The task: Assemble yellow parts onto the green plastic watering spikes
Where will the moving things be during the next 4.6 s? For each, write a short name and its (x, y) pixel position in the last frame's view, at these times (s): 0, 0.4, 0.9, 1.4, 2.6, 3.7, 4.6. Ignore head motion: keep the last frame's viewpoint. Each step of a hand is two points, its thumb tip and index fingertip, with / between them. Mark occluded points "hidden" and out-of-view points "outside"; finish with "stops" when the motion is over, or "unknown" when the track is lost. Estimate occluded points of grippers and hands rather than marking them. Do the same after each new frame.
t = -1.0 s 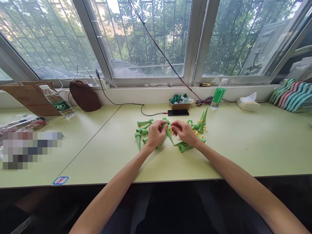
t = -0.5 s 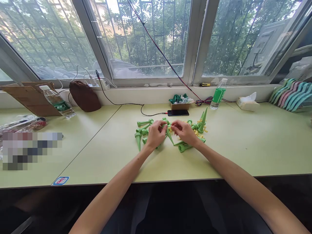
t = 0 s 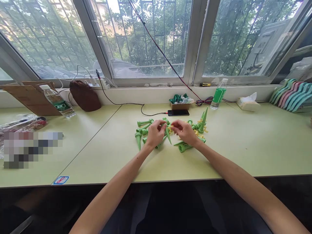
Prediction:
right hand: (171, 127)/(172, 127) (171, 127)/(172, 129) (171, 126)/(172, 129) (171, 127)/(173, 131) (171, 127)/(172, 129) (171, 127)/(174, 133) (170, 128)/(172, 130)

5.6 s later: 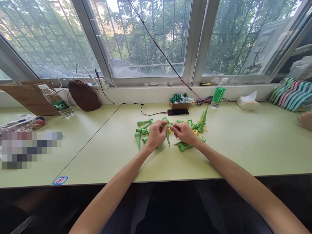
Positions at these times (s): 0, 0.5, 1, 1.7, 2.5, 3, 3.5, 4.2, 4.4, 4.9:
green plastic watering spike: (168, 135) (168, 135) (168, 135) (168, 135) (169, 135) (168, 135) (169, 135) (169, 135) (170, 133) (167, 124)
left hand: (167, 126)/(169, 126) (167, 126)/(169, 125) (167, 126)/(169, 125) (168, 126)/(169, 126) (168, 126)/(170, 126) (168, 127)/(170, 126) (168, 126)/(170, 126) (168, 126)/(170, 126) (168, 125)/(168, 125) (165, 121)/(162, 122)
right hand: (170, 127)/(174, 134) (170, 128)/(173, 132) (170, 128)/(172, 131) (170, 129)/(172, 132) (170, 128)/(172, 132) (170, 127)/(176, 134) (170, 129)/(171, 130) (170, 128)/(173, 133) (171, 125)/(172, 128) (171, 128)/(171, 123)

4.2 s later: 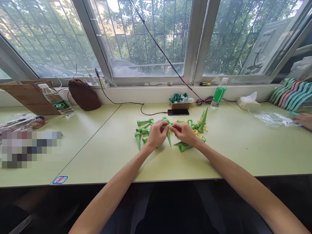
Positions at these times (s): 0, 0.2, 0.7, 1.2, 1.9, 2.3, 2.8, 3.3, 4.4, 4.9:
green plastic watering spike: (169, 135) (171, 133) (167, 124) (167, 124) (195, 113) (215, 105) (210, 104) (205, 113) hidden hidden
left hand: (168, 126)/(170, 126) (168, 125)/(168, 125) (165, 121)/(162, 122) (170, 126)/(169, 129) (171, 129)/(171, 133) (172, 129)/(172, 133) (172, 129)/(172, 134) (173, 130)/(172, 134) (173, 132)/(173, 137) (173, 133)/(172, 138)
right hand: (170, 128)/(173, 133) (172, 125)/(172, 128) (171, 128)/(171, 123) (173, 125)/(173, 125) (195, 112)/(194, 114) (219, 105)/(215, 105) (211, 104)/(209, 105) (193, 113)/(191, 114) (195, 122)/(190, 123) (196, 122)/(191, 122)

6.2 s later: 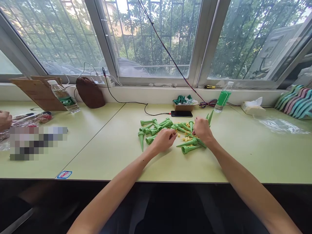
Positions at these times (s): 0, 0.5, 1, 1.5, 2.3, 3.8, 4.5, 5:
left hand: (176, 135)/(175, 140) (176, 135)/(176, 140) (175, 133)/(174, 138) (175, 133)/(174, 138) (174, 133)/(174, 139) (171, 122)/(170, 122) (172, 123)/(171, 124) (174, 125)/(172, 126)
right hand: (195, 121)/(192, 124) (197, 119)/(196, 115) (181, 127)/(179, 126) (183, 128)/(182, 124) (185, 129)/(183, 124) (176, 131)/(173, 131) (185, 125)/(180, 125) (185, 128)/(180, 128)

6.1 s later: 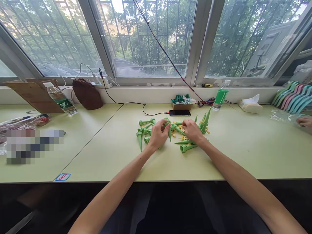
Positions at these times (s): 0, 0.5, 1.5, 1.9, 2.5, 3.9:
left hand: (171, 124)/(169, 124) (170, 123)/(168, 125) (171, 125)/(170, 128) (171, 125)/(169, 129) (171, 125)/(169, 129) (176, 133)/(171, 128)
right hand: (184, 125)/(182, 128) (177, 123)/(175, 123) (175, 126)/(174, 125) (175, 125)/(174, 125) (174, 124)/(174, 127) (173, 126)/(181, 134)

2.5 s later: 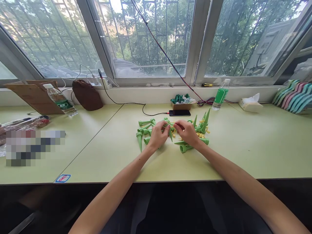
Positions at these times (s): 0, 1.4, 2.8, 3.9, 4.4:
left hand: (171, 125)/(169, 129) (176, 133)/(171, 128) (177, 133)/(171, 130) (176, 129)/(169, 133) (175, 128)/(169, 131)
right hand: (174, 124)/(174, 127) (173, 126)/(181, 134) (174, 126)/(182, 134) (174, 125)/(179, 135) (175, 125)/(179, 134)

